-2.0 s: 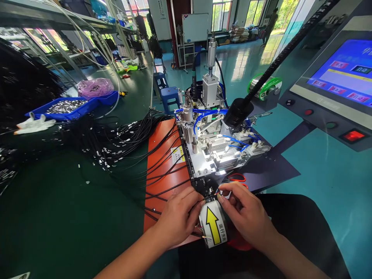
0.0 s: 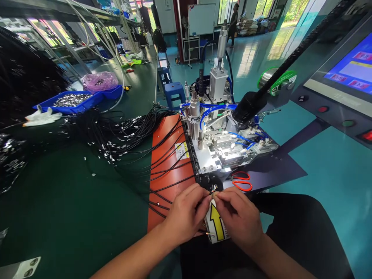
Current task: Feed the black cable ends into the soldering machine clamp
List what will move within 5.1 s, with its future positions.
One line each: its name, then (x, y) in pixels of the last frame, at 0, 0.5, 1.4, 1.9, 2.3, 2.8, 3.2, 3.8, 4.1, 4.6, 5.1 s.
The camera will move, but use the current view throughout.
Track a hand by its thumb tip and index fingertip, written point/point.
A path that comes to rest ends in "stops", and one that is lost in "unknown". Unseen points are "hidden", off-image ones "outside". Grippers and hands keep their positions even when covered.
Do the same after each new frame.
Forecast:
left hand: (209, 199)/(210, 204) (210, 200)/(210, 208) (210, 201)/(210, 208) (208, 197)/(213, 194) (202, 194)/(213, 191) (199, 193)/(210, 192) (198, 194)/(210, 192) (201, 193)/(210, 191) (202, 195)/(209, 191) stops
right hand: (220, 199)/(217, 200) (225, 204)/(220, 190) (222, 183)/(224, 196) (221, 182)/(222, 194) (221, 180)/(223, 192) (218, 181)/(220, 192) (218, 181)/(220, 191) (218, 181)/(221, 192) (218, 181)/(221, 192) (221, 189)/(222, 194) (220, 186)/(221, 193)

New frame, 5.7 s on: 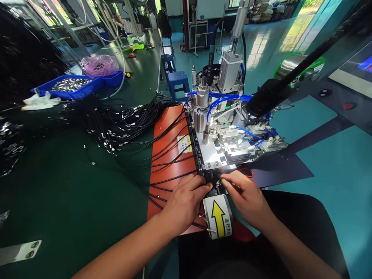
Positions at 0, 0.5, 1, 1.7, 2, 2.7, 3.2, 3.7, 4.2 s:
black cable with stripped end: (166, 190) (166, 190) (166, 189) (164, 190) (163, 191) (173, 182) stops
black cable with stripped end: (160, 199) (160, 199) (160, 199) (160, 199) (158, 199) (160, 206) (167, 193) (167, 194) (167, 196)
left hand: (207, 194)/(213, 189) (208, 194)/(214, 189) (203, 193)/(208, 190) (199, 206)/(206, 189) (197, 205)/(204, 190) (214, 203)/(219, 199) (212, 196)/(215, 198) stops
right hand: (225, 182)/(218, 180) (225, 181)/(220, 185) (224, 180)/(222, 187) (210, 217)/(207, 213) (206, 218)/(203, 227) (226, 199)/(223, 204) (231, 205)/(228, 190) (230, 204)/(226, 191) (228, 209)/(223, 192)

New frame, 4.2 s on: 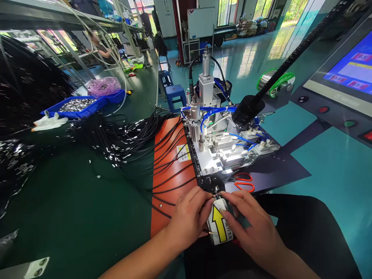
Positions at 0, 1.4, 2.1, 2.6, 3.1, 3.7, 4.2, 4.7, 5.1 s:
right hand: (227, 212)/(221, 196) (224, 217)/(217, 192) (224, 218)/(215, 194) (224, 217)/(216, 194) (224, 210)/(217, 195) (225, 216)/(218, 196) (222, 197)/(218, 199) (220, 193)/(221, 199) (221, 194)/(222, 198)

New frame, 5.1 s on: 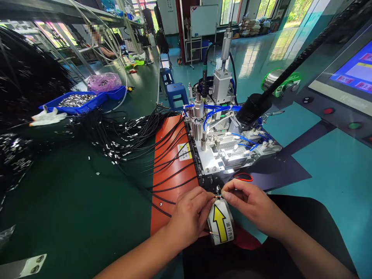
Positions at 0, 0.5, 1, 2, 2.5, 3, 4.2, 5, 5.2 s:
left hand: (212, 202)/(217, 203) (213, 201)/(216, 202) (212, 200)/(215, 203) (211, 201)/(215, 201) (211, 200)/(214, 201) (212, 201)/(215, 199) (203, 194)/(212, 191) stops
right hand: (223, 193)/(223, 197) (220, 189)/(222, 200) (218, 197)/(220, 197) (217, 191)/(217, 194) (220, 187)/(222, 195) (220, 187)/(221, 195) (221, 183)/(223, 193) stops

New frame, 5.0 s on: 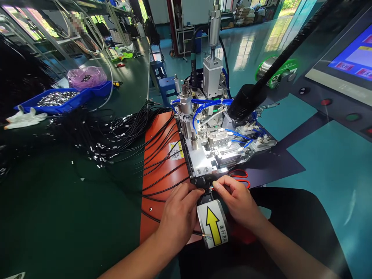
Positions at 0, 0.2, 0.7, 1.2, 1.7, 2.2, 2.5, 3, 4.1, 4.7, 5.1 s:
right hand: (215, 183)/(217, 193) (215, 183)/(218, 193) (215, 182)/(218, 194) (215, 183)/(218, 195) (215, 183)/(218, 194) (215, 183)/(217, 193) (215, 184)/(216, 192) (215, 183)/(216, 192) (216, 190)/(216, 197) (216, 188)/(218, 196) (218, 188)/(211, 185)

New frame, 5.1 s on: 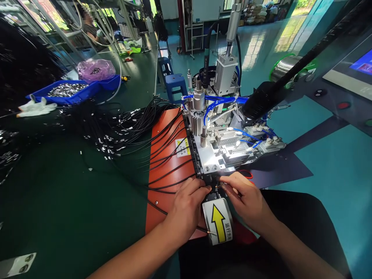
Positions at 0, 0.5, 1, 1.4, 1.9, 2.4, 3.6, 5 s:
black cable with stripped end: (167, 192) (167, 192) (168, 192) (167, 192) (163, 193) (162, 193) (172, 185) (172, 185)
black cable with stripped end: (160, 209) (160, 209) (160, 209) (160, 209) (160, 209) (160, 209) (168, 194) (168, 195)
left hand: (206, 193)/(213, 192) (206, 193)/(213, 191) (206, 193)/(213, 190) (206, 194)/(213, 190) (200, 193)/(208, 191) (202, 195)/(207, 194) (210, 202)/(215, 196) (208, 198)/(208, 207)
right hand: (225, 186)/(218, 182) (225, 184)/(220, 188) (223, 182)/(222, 189) (223, 181)/(225, 193) (222, 182)/(223, 191) (225, 182)/(225, 191) (228, 206)/(228, 193) (226, 195)/(223, 198)

